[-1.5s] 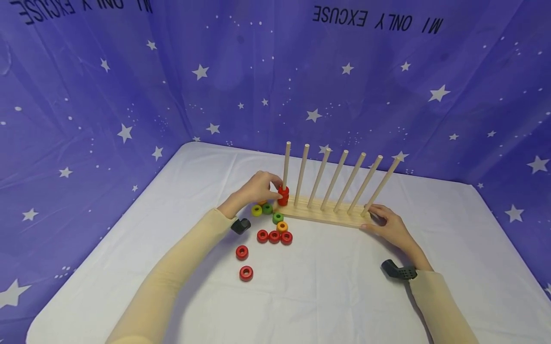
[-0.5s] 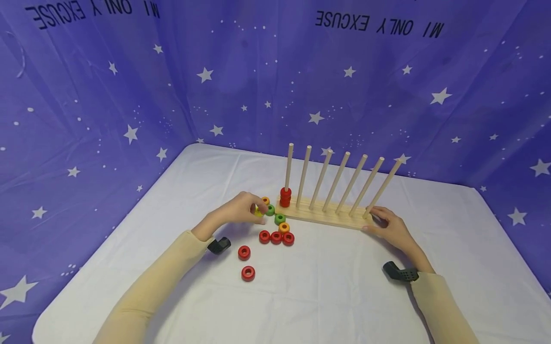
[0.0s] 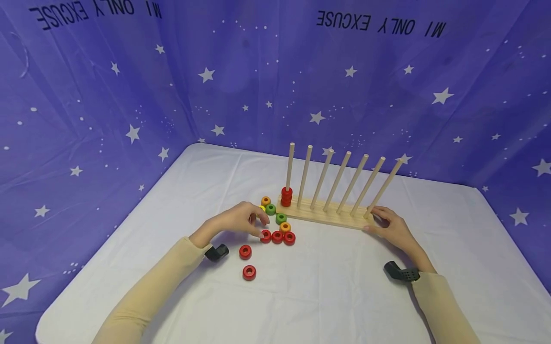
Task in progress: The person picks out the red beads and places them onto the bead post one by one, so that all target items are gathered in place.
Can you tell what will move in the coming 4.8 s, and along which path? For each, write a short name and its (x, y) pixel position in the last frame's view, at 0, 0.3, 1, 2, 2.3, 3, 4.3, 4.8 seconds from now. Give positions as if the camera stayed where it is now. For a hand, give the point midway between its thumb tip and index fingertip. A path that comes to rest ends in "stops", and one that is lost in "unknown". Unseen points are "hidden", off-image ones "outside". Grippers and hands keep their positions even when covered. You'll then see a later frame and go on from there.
red wooden bead: (265, 236) (265, 236) (266, 235) (268, 215) (270, 206) (278, 176) (292, 139) (294, 140)
left hand: (263, 232) (265, 238) (265, 239) (268, 217) (270, 208) (279, 178) (292, 141) (295, 143)

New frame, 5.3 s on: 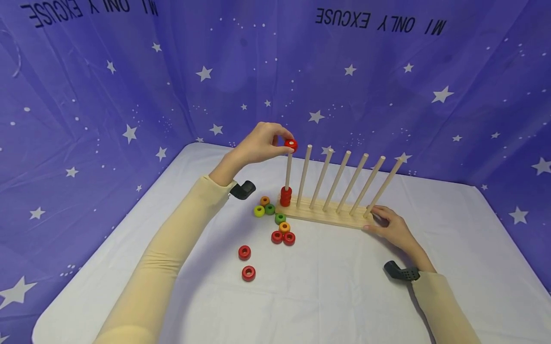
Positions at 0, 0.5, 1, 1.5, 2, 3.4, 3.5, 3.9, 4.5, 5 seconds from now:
red wooden bead: (291, 144) (290, 154) (288, 166) (287, 178) (287, 183) stops
left hand: (292, 147) (290, 156) (289, 169) (288, 180) (287, 185) (276, 197) (275, 201) (273, 223) (274, 237) (277, 239)

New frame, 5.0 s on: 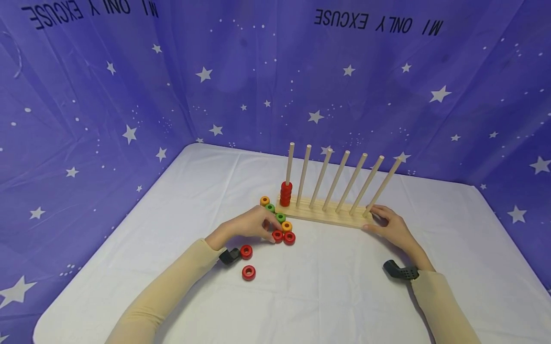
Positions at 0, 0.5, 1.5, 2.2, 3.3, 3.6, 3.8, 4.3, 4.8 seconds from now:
red wooden bead: (277, 236) (275, 232) (275, 194) (280, 176) (290, 141) (292, 140) (292, 141) (290, 144) (289, 150)
left hand: (277, 238) (275, 235) (274, 197) (280, 179) (290, 143) (292, 142) (292, 143) (290, 145) (289, 151)

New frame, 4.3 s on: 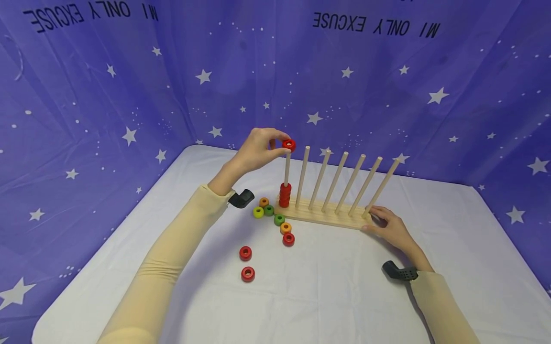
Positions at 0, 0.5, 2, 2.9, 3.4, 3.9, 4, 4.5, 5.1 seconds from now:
red wooden bead: (288, 145) (288, 151) (285, 178) stops
left hand: (289, 146) (288, 153) (285, 179) (284, 184) (275, 198) (285, 228) (286, 231) (288, 237) (288, 244)

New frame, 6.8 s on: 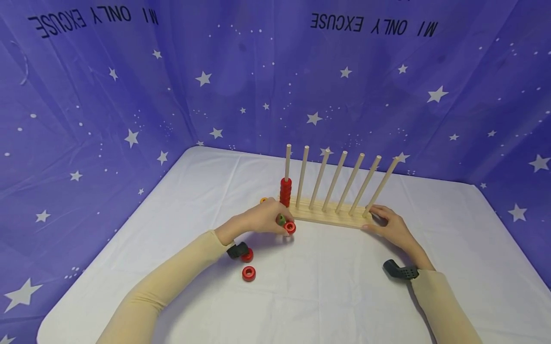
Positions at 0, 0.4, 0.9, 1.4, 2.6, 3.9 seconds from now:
red wooden bead: (290, 227) (289, 221) (286, 204) (284, 183) (285, 145) (288, 144)
left hand: (290, 231) (288, 224) (286, 208) (285, 185) (286, 147) (288, 147)

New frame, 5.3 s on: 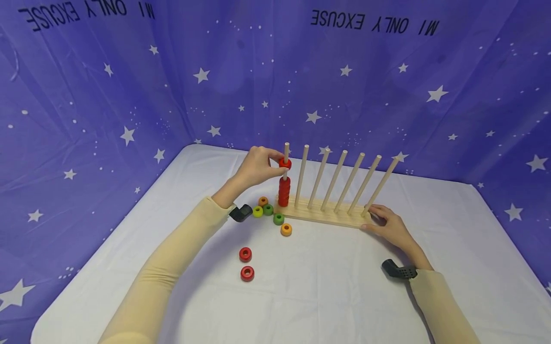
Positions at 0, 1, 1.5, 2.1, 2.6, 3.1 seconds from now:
red wooden bead: (285, 163) (284, 175) stops
left hand: (285, 166) (284, 177) (283, 178) (273, 190) (260, 214) (251, 234)

